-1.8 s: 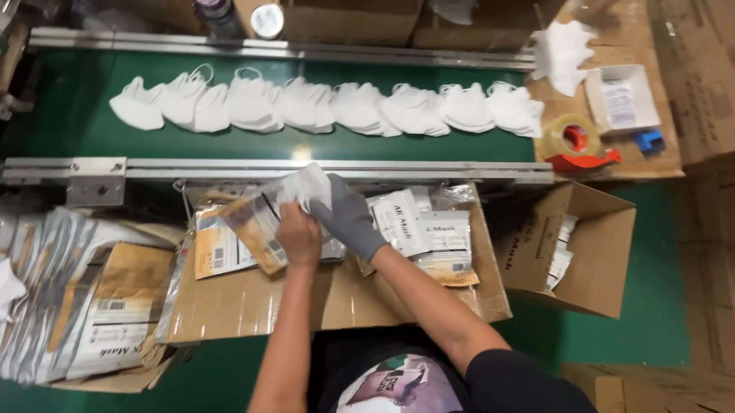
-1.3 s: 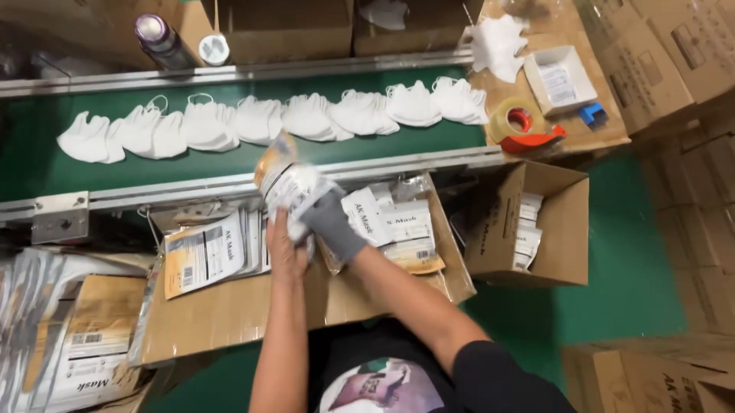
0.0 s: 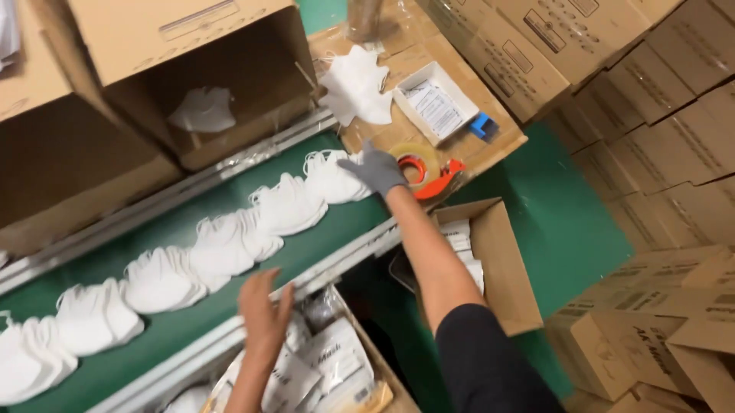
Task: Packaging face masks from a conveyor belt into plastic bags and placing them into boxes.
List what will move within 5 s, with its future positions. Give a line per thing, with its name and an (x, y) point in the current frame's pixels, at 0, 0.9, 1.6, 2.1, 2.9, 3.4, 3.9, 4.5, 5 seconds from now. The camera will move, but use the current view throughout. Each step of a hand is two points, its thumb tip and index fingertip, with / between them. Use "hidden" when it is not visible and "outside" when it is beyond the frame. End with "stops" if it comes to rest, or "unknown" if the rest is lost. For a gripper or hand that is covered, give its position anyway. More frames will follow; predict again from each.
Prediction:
stack of white face masks: (338, 177) (312, 181) (338, 185) (277, 238) (282, 227) (286, 296) (163, 392) outside (185, 401)
AK Mask plastic bag: outside outside outside outside outside outside outside outside (154, 399)
left hand: (293, 286)/(278, 269) (328, 229)/(319, 217) (273, 205)/(263, 213) (273, 254)/(247, 223) (239, 308)/(196, 284) outside outside outside outside
right hand: (339, 166)/(361, 140) (315, 183)/(332, 161) (342, 177)/(349, 158) (288, 237)/(283, 184) (285, 241)/(291, 204) (280, 311)/(283, 280) (156, 404)/(167, 383) outside outside/(159, 407)

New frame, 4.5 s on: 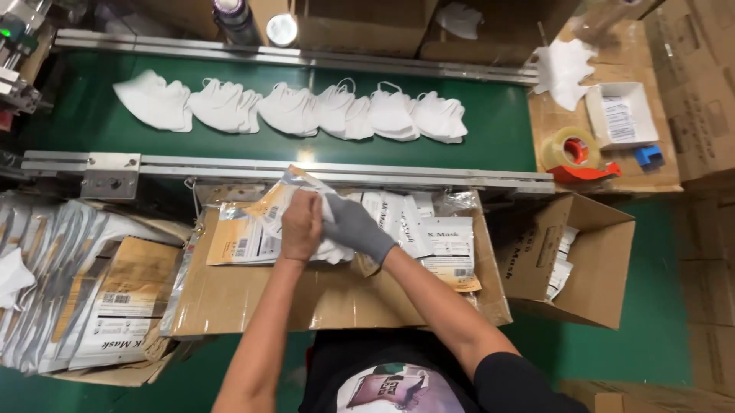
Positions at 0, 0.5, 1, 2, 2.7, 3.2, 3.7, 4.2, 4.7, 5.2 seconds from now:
stack of white face masks: (326, 227) (341, 199) hidden hidden hidden hidden hidden hidden hidden hidden
stack of white face masks: (440, 117) (440, 117) (440, 117) (507, 114) (394, 130) (418, 104) (383, 132) (386, 157) (368, 175) (286, 228)
AK Mask plastic bag: (287, 209) (318, 186) (339, 234) (409, 270) stops
left hand: (319, 200)/(318, 198) (335, 222)/(346, 230) (345, 199)/(344, 196) (464, 145)/(466, 126) (367, 130)/(363, 128) (405, 134)/(397, 123) (394, 138)/(388, 127) (384, 172)/(374, 139) (281, 237)/(278, 237) (290, 243)/(280, 234)
right hand: (317, 220)/(321, 199) (332, 205)/(336, 184) (354, 209)/(361, 204) (501, 119)/(517, 116) (403, 123)/(416, 117) (408, 120)/(421, 96) (414, 142)/(422, 113) (382, 170)/(382, 137) (375, 174)/(376, 161) (303, 225)/(298, 226)

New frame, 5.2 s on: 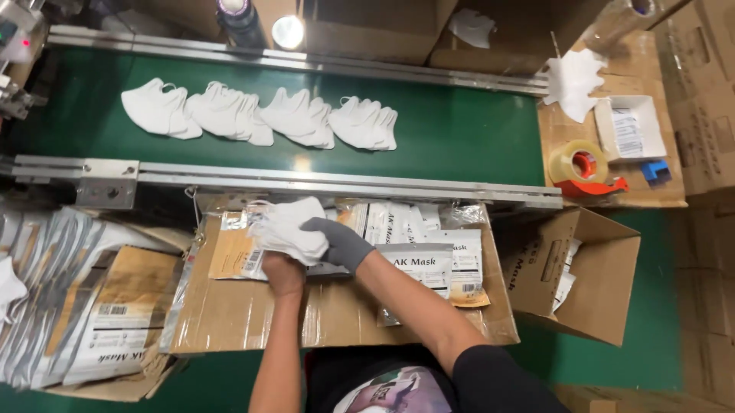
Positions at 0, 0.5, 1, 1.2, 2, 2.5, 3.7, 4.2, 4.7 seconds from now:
stack of white face masks: (288, 228) (333, 216) (325, 214) hidden hidden hidden hidden hidden hidden
AK Mask plastic bag: (416, 279) (416, 279) (416, 279) (416, 279) (416, 279) (406, 283) (452, 287) (517, 287) hidden
AK Mask plastic bag: (247, 244) (297, 219) (291, 196) (320, 200) (324, 260) (361, 247) (376, 261) (489, 222) (577, 266)
left hand: (292, 244)/(282, 234) (329, 214)/(329, 210) (305, 220)/(309, 204) (322, 235)/(344, 229) (318, 210)/(312, 214) (367, 233)/(349, 207) (382, 245)/(376, 226) (470, 214)/(470, 202) (563, 258)/(549, 253)
right hand: (306, 227)/(300, 227) (331, 221)/(339, 205) (325, 224)/(314, 213) (331, 210)/(331, 195) (343, 285)/(355, 289) (419, 280)/(428, 266) (479, 294)/(487, 273) (541, 295)/(543, 295) (591, 310)/(582, 307)

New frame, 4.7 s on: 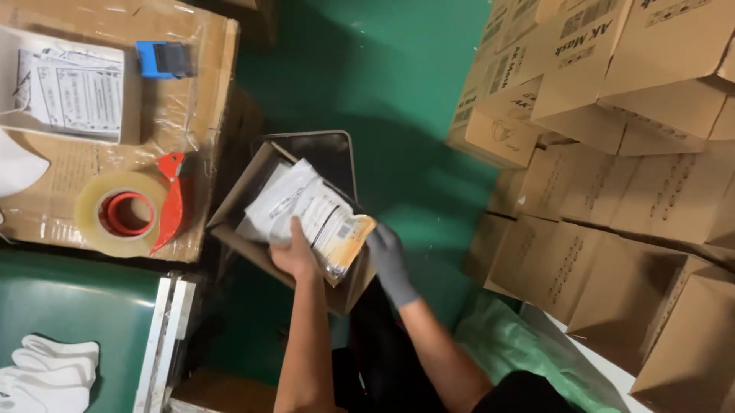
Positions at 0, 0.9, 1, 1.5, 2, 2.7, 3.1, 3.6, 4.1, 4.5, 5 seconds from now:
stack of white face masks: (52, 373) (52, 373) (52, 373) (52, 373) (52, 373) (95, 237) (118, 261) (90, 301) (2, 365) (74, 354) (62, 379)
AK Mask plastic bag: (308, 220) (302, 177) (296, 194) (309, 211) (326, 223) (329, 254) stops
open AK Mask cardboard box: (301, 227) (312, 202) (306, 206) (318, 234) (323, 236) (342, 234) stops
left hand: (294, 219)/(284, 223) (299, 193)/(308, 161) (302, 175)/(308, 171) (327, 182)/(321, 173) (321, 253)/(316, 236) (42, 395)/(12, 404) (123, 385)/(101, 378) outside outside outside outside
right hand: (367, 230)/(363, 223) (363, 216)/(360, 198) (355, 206)/(355, 202) (328, 190)/(332, 185) (325, 236)/(328, 234) (32, 302)/(17, 224) (74, 317)/(75, 286) (39, 368)/(18, 327) outside outside outside

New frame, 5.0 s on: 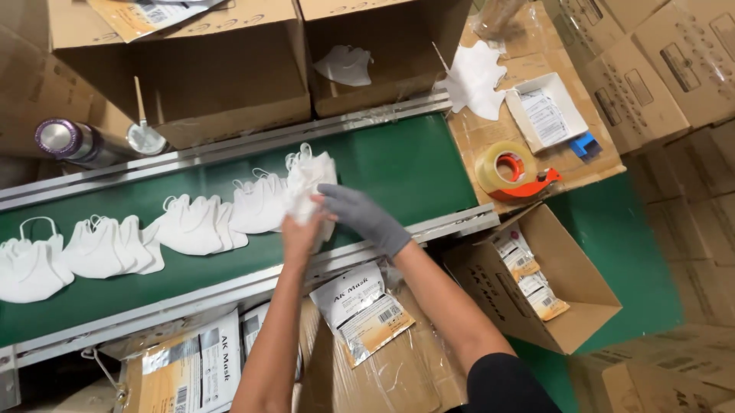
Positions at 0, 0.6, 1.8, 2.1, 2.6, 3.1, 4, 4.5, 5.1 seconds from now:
stack of white face masks: (309, 193) (322, 218) (289, 323) (288, 325) (281, 331) (289, 328) (266, 374) (262, 382) hidden
AK Mask plastic bag: (189, 369) (189, 369) (195, 410) (190, 397) (205, 398) (195, 391) (214, 369) (236, 348) outside
left hand: (327, 221)/(317, 207) (313, 225)/(298, 213) (245, 370)/(244, 372) (233, 373)/(225, 376) (227, 366)/(229, 371) (230, 375)/(226, 371) outside outside/(266, 405) outside/(251, 405)
right hand: (326, 205)/(323, 183) (327, 243)/(329, 206) (299, 324)/(301, 300) (301, 328)/(304, 302) (288, 332)/(287, 310) (297, 330)/(297, 303) (281, 365)/(276, 349) (289, 372)/(277, 358) outside

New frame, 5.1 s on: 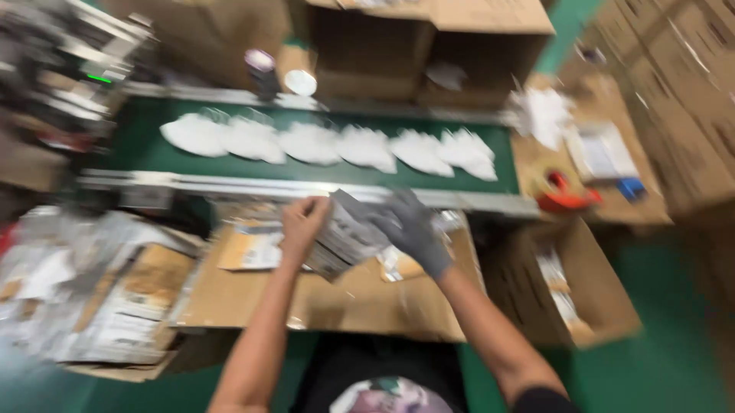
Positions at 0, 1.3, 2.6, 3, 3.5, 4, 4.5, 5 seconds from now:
stack of white face masks: (469, 154) (468, 155) (375, 132) (363, 154) (375, 166) (421, 134) (342, 214) (327, 227)
AK Mask plastic bag: (342, 237) (393, 266) stops
AK Mask plastic bag: (250, 247) (250, 247) (250, 247) (250, 247) (250, 247) (280, 246) (264, 263) (288, 235)
left hand: (328, 201)/(329, 202) (464, 189)/(465, 181) (367, 163)/(361, 155) (360, 166)/(353, 157) (371, 194)/(366, 163) (310, 235)/(302, 240) (296, 251)/(293, 250) (310, 236)/(309, 236)
right hand: (370, 220)/(377, 206) (463, 164)/(477, 164) (396, 148)/(396, 138) (391, 160)/(404, 149) (379, 185)/(382, 152) (387, 166)/(391, 155) (352, 223)/(351, 215) (335, 234)/(346, 223)

